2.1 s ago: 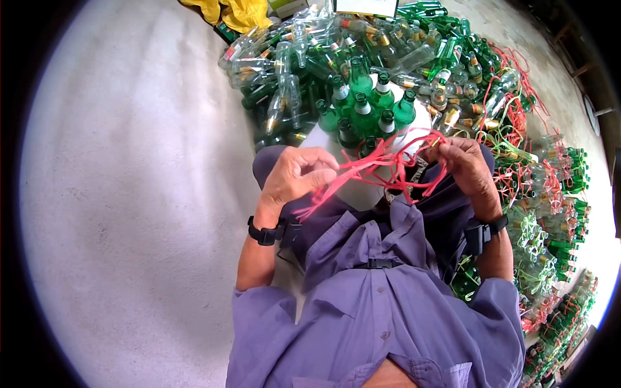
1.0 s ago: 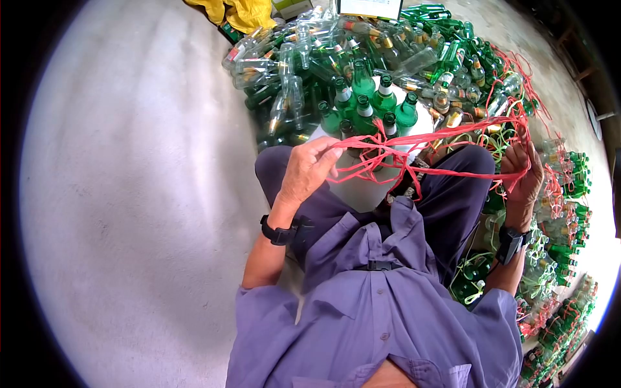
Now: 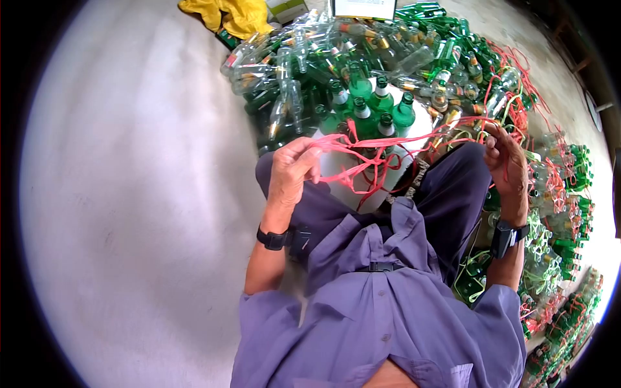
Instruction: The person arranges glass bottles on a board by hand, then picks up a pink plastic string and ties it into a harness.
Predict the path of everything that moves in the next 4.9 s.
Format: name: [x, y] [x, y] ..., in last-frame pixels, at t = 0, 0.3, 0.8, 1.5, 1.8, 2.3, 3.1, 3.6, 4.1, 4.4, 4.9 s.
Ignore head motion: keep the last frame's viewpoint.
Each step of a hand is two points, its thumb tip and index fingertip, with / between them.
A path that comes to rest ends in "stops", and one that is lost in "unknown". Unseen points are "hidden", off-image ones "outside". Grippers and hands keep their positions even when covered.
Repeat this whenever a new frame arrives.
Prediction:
pink plastic string: [374, 147] [374, 146] [376, 161] [380, 160] [390, 153] [392, 160] [414, 167] [422, 168] [408, 169] [406, 172] [422, 168]
left hand: [318, 145]/[324, 148] [317, 146]/[326, 146] [349, 148]/[359, 151] [325, 136]/[330, 135] [265, 132]/[273, 124] [236, 189]/[210, 162] [392, 196]/[398, 161] [390, 195]/[409, 174] [373, 168]/[376, 164] [361, 159]/[365, 160] [380, 183]/[365, 163]
right hand: [498, 134]/[489, 123] [509, 127]/[491, 111] [404, 178]/[396, 157] [420, 150]/[413, 156] [442, 141]/[433, 147] [450, 138]/[438, 141] [446, 143]/[432, 145] [453, 142]/[439, 143] [459, 143]/[447, 144] [468, 144]/[456, 144] [496, 139]/[485, 135]

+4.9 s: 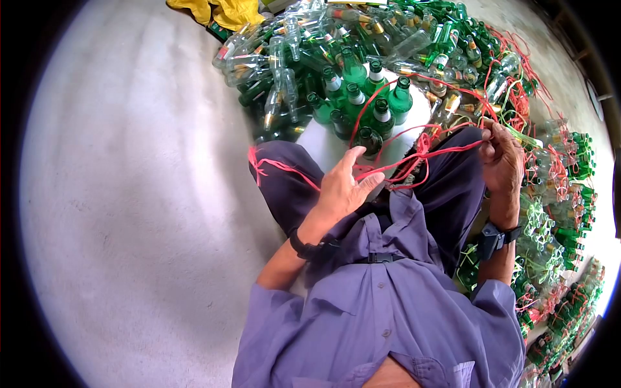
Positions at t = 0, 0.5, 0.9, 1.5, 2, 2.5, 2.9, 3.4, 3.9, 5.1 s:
pink plastic string: [421, 154] [414, 137] [409, 137] [405, 145] [422, 141] [432, 164] [414, 165] [397, 146] [382, 148] [388, 168]
left hand: [377, 171]/[360, 150] [331, 139]/[330, 140] [242, 129]/[253, 130] [214, 179]/[222, 182] [313, 162]/[310, 150] [415, 152]/[433, 134] [400, 171]/[391, 171] [358, 160]/[363, 169] [348, 158]/[362, 174] [373, 174]/[378, 192]
right hand: [499, 124]/[487, 120] [508, 117]/[499, 111] [495, 118]/[484, 112] [497, 117]/[484, 111] [505, 127]/[493, 119] [511, 152]/[496, 144] [514, 119]/[499, 114] [501, 117]/[492, 111] [476, 121]/[476, 112] [399, 168]/[396, 172]

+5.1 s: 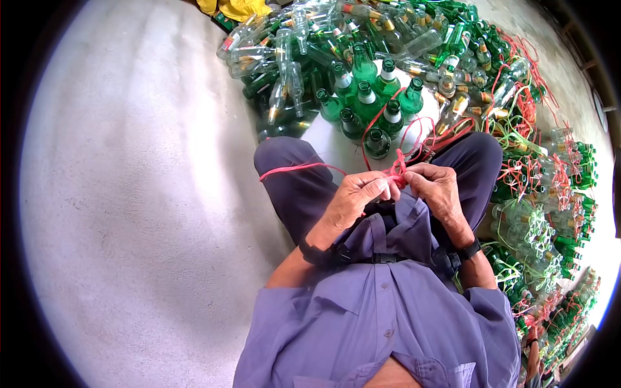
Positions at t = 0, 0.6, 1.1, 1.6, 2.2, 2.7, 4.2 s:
pink plastic string: [398, 173] [409, 165] [411, 159] [404, 156] [401, 162] [409, 166] [378, 148]
left hand: [383, 179]/[387, 197] [371, 177]/[375, 195] [387, 174]/[383, 143] [410, 177]/[408, 172] [369, 147]/[385, 160] [392, 172]/[401, 160] [329, 162]/[328, 153]
right hand: [409, 174]/[405, 176] [443, 148]/[435, 153] [429, 135]/[422, 146] [411, 138]/[401, 145] [411, 180]/[406, 162] [406, 185]/[399, 181] [442, 142]/[437, 141]

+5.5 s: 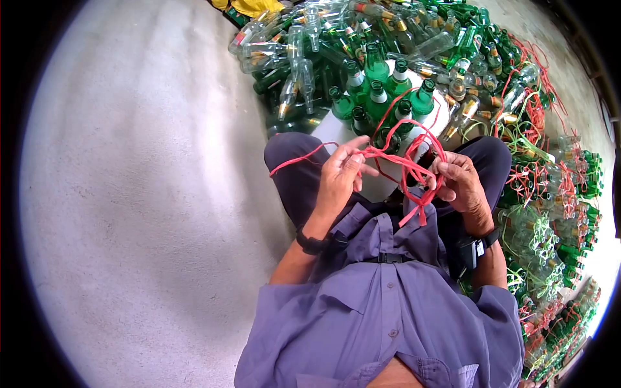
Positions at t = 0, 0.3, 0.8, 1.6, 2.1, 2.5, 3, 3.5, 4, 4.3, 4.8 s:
pink plastic string: [408, 165] [412, 161] [407, 155] [406, 135] [409, 158] [410, 167] [405, 164] [396, 170] [381, 161] [400, 164] [396, 175]
left hand: [359, 151]/[363, 152] [346, 146]/[356, 154] [309, 148]/[322, 159] [270, 161]/[273, 161] [243, 170]/[232, 162] [369, 158]/[367, 142] [358, 156]/[358, 156] [336, 150]/[338, 152] [320, 143]/[318, 133] [335, 164]/[338, 159] [392, 196]/[396, 198]
right hand: [443, 160]/[437, 170] [452, 161]/[446, 165] [459, 146]/[456, 152] [492, 133]/[485, 137] [463, 166]/[461, 169] [447, 190]/[446, 192] [452, 184]/[447, 191] [437, 186]/[434, 196] [426, 184]/[421, 197] [431, 170]/[420, 178] [420, 160]/[403, 160]

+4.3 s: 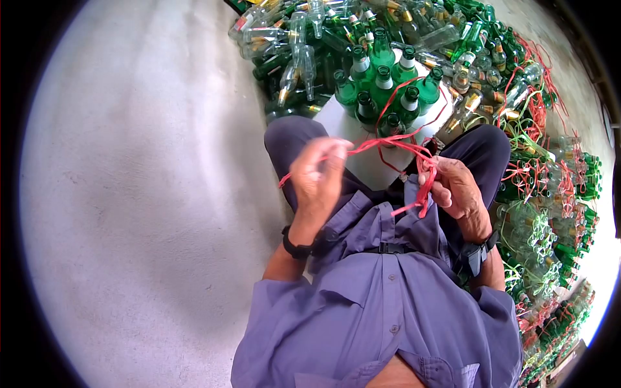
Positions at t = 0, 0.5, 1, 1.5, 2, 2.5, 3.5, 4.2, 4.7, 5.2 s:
pink plastic string: [408, 148] [402, 161] [386, 164] [386, 165] [400, 171] [413, 168] [428, 141] [414, 136] [415, 157] [440, 107]
left hand: [341, 146]/[345, 141] [398, 183]/[401, 184] [365, 154]/[372, 158] [349, 155]/[356, 156] [403, 227]/[406, 220] [371, 157]/[372, 145] [342, 117]/[347, 118] [343, 107]/[355, 110] [344, 107]/[355, 113] [364, 114]/[365, 123]
right hand: [438, 157]/[426, 165] [427, 146]/[409, 146] [427, 154]/[414, 156] [441, 159]/[431, 164] [423, 178]/[409, 184] [434, 175]/[423, 173] [529, 144]/[520, 142] [465, 125]/[458, 119] [433, 172]/[430, 165] [543, 95]/[538, 86]

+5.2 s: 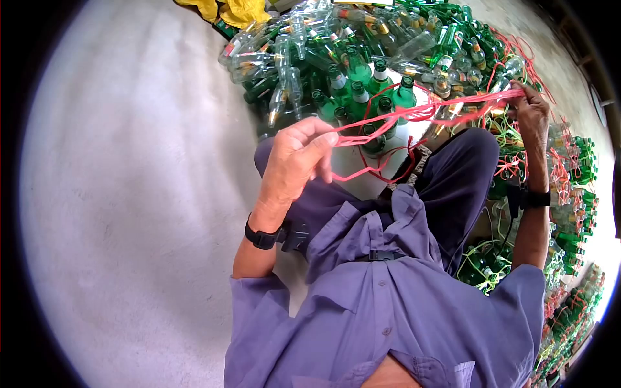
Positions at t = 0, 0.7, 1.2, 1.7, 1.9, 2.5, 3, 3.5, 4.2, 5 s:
pink plastic string: [408, 113] [424, 122] [413, 140] [406, 144] [403, 147] [406, 143] [400, 152] [405, 156] [404, 170] [399, 168]
left hand: [331, 128]/[334, 136] [344, 128]/[347, 138] [355, 133]/[359, 144] [359, 139]/[364, 150] [362, 144]/[367, 153] [364, 148]/[368, 156] [359, 138]/[365, 147] [345, 143]/[348, 150] [378, 175]/[399, 163] [379, 173]/[375, 171]
right hand: [516, 84]/[510, 76] [504, 88]/[500, 78] [472, 111]/[480, 92] [403, 163]/[399, 151] [403, 161]/[403, 149] [415, 148]/[413, 135] [404, 156]/[393, 161] [421, 169]/[413, 178] [405, 196]/[398, 199] [397, 187]/[395, 194]

